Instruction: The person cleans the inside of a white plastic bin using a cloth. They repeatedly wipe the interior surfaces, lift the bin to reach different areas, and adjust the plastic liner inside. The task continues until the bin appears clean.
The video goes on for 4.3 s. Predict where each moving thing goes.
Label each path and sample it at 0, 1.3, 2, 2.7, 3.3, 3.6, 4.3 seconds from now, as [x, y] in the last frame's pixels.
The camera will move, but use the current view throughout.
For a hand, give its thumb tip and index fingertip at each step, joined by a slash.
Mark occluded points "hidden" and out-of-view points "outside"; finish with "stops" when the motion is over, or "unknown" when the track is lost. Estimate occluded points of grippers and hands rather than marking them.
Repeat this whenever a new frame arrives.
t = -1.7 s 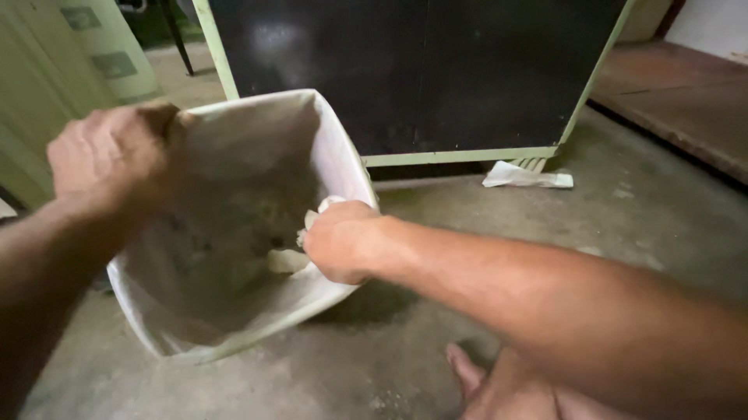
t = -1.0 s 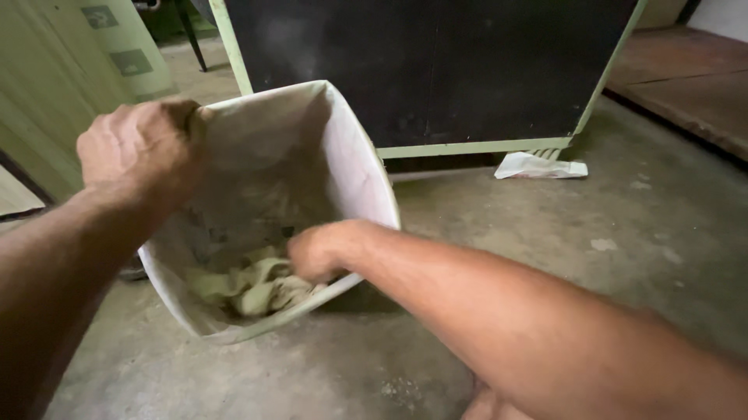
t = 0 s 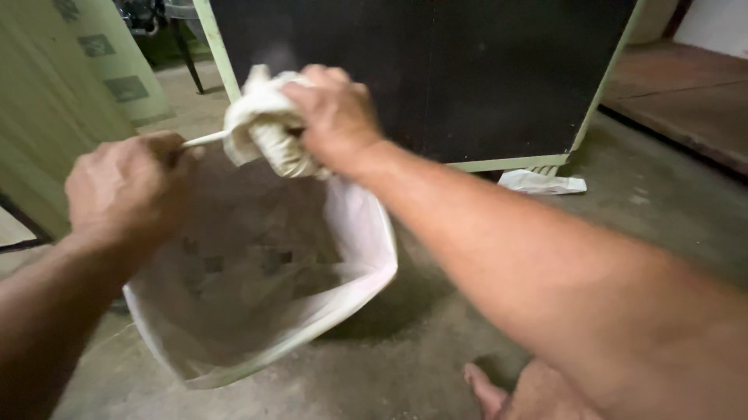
white plastic bin with liner: [257, 251] [244, 252] [254, 247] [265, 225] [296, 206] [277, 217] [272, 197]
off-white cloth: [269, 123] [290, 119] [319, 147] [318, 140] [125, 190] [151, 254] [153, 250]
left hand: [193, 155]/[185, 156] [250, 151]/[237, 160] [274, 135]/[256, 143] [148, 181]/[132, 157] [139, 187]/[148, 166] [183, 180]/[166, 156] [163, 176]/[164, 164]
right hand: [301, 131]/[272, 92] [326, 128]/[311, 94] [351, 150]/[345, 131] [354, 141]/[338, 118] [199, 226]/[184, 201] [226, 311]/[219, 295] [181, 295]/[206, 288]

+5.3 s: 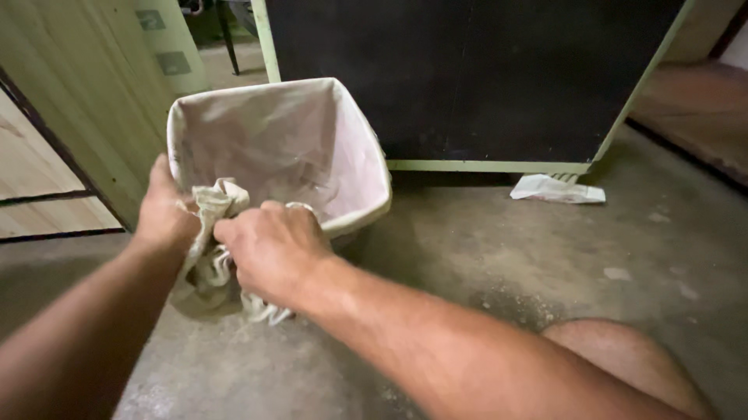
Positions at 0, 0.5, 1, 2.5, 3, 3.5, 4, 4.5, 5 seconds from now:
off-white cloth: [216, 251] [280, 225] [328, 193] [313, 177] [325, 174] [344, 174] [347, 174] [343, 191] [340, 181]
left hand: [210, 186]/[170, 152] [217, 191]/[199, 164] [295, 236]/[275, 202] [271, 218]/[256, 232] [291, 218]/[273, 217] [291, 224]/[270, 234] [332, 221]/[302, 220] [334, 227]/[298, 225] [339, 235]/[295, 245]
right hand: [247, 255]/[233, 252] [336, 218]/[314, 214] [335, 165]/[335, 129] [322, 200]/[300, 189] [339, 188]/[312, 175] [371, 185]/[348, 161] [360, 188]/[338, 171] [344, 198]/[346, 176] [362, 153]/[341, 147]

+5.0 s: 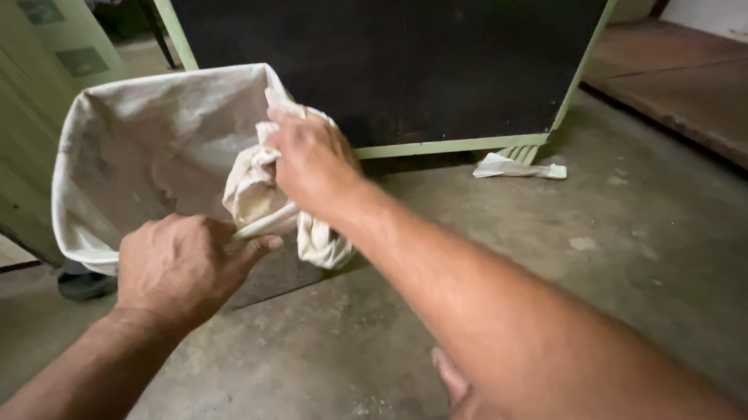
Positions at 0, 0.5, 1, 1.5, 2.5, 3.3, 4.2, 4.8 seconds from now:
white plastic bin with liner: [193, 175] [187, 188] [178, 182] [184, 197] [170, 191] [195, 210] [195, 202] [201, 187]
off-white cloth: [271, 187] [184, 67] [197, 196] [193, 148] [136, 106] [175, 170] [135, 157] [183, 174]
left hand: [273, 250]/[225, 266] [275, 259]/[237, 265] [270, 271]/[234, 269] [281, 291]/[253, 295] [270, 277]/[245, 277] [290, 297]/[259, 299] [288, 290]/[254, 300] [273, 284]/[258, 285]
right hand: [292, 152]/[267, 146] [203, 22]/outside [230, 184]/[233, 193] [220, 135]/[219, 140] [195, 98]/[214, 95] [196, 152]/[208, 149] [160, 135]/[173, 124] [188, 147]/[179, 138]

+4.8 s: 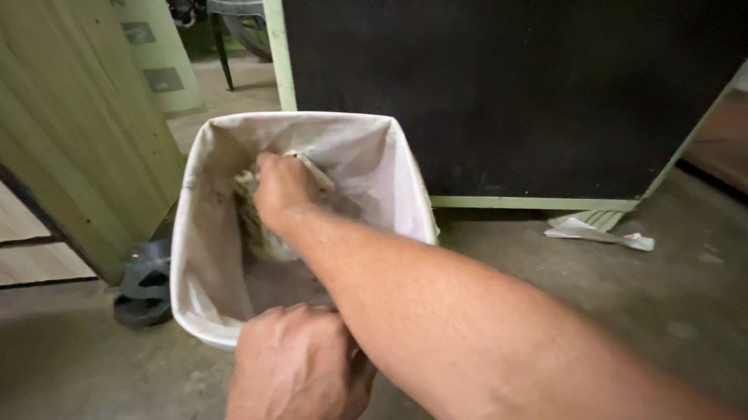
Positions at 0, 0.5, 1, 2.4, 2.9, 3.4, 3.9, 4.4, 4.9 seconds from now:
white plastic bin with liner: [298, 228] [299, 231] [295, 220] [290, 214] [306, 213] [306, 233] [296, 223] [290, 230] [294, 237]
off-white cloth: [259, 204] [272, 237] [258, 252] [221, 204] [177, 178] [229, 180] [250, 310] [262, 321] [306, 323]
left hand: [367, 344]/[350, 342] [384, 348]/[354, 319] [216, 274]/[210, 272] [182, 272]/[177, 272] [209, 261]/[188, 278] [193, 265]/[184, 276] [183, 279]/[178, 264] [179, 290]/[173, 274] [190, 295]/[175, 277]
right hand: [269, 178]/[261, 168] [281, 184]/[266, 174] [290, 258]/[263, 234] [203, 233]/[196, 222] [183, 249]/[153, 214] [206, 116]/[207, 111] [234, 328]/[238, 317] [263, 324]/[262, 314] [327, 333]/[301, 309]

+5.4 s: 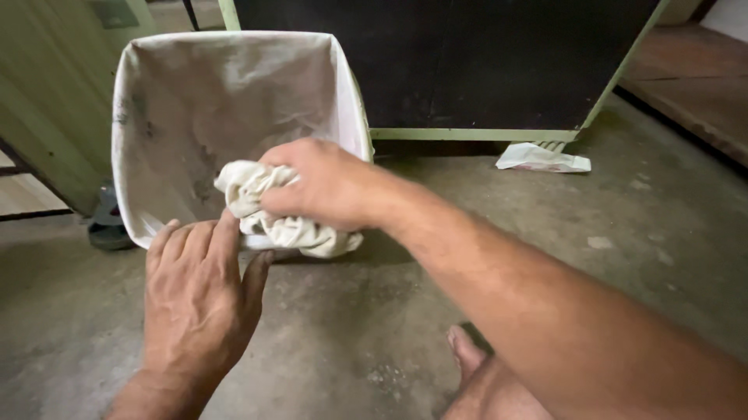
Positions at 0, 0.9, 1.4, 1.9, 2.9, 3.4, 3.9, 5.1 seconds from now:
white plastic bin with liner: [240, 140] [257, 130] [244, 129] [245, 112] [276, 123] [258, 120] [251, 124] [269, 120]
off-white cloth: [271, 208] [259, 155] [308, 163] [288, 124] [257, 65] [304, 87] [307, 102] [253, 139]
left hand: [267, 257]/[234, 210] [287, 177]/[281, 134] [311, 163]/[314, 157] [355, 138]/[348, 135] [253, 65]/[231, 66] [323, 105]/[292, 79] [288, 97]/[272, 85] [210, 69]/[193, 62]
right hand: [274, 210]/[268, 193] [285, 146]/[283, 150] [343, 149]/[337, 102] [354, 161]/[344, 102] [345, 177]/[341, 121] [344, 175]/[334, 126] [340, 180]/[324, 137] [334, 179]/[318, 160]

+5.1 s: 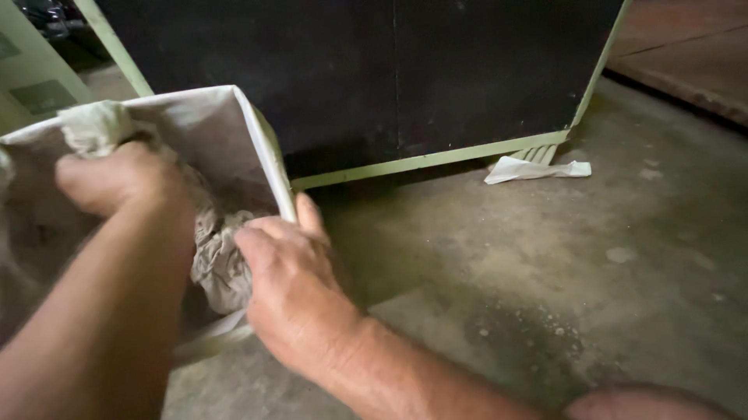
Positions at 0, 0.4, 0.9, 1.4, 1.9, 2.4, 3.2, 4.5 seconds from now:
white plastic bin with liner: [152, 222] [147, 222] [136, 209] [160, 224] [156, 233] [119, 215] [140, 226] [138, 218]
off-white cloth: [193, 210] [240, 124] [170, 123] [188, 99] [213, 129] [249, 145] [206, 209] [260, 204]
left hand: [123, 143]/[100, 140] [237, 141]/[233, 119] [168, 120]/[156, 115] [202, 95]/[208, 96] [231, 152]/[222, 122] [259, 173]/[247, 145] [245, 264]/[227, 252] [287, 303]/[262, 294]
right hand: [267, 266]/[244, 246] [264, 264]/[253, 258] [257, 271]/[243, 268] [264, 271]/[244, 248] [269, 269]/[257, 265] [246, 256]/[245, 227] [228, 224]/[238, 204] [280, 181]/[287, 149]

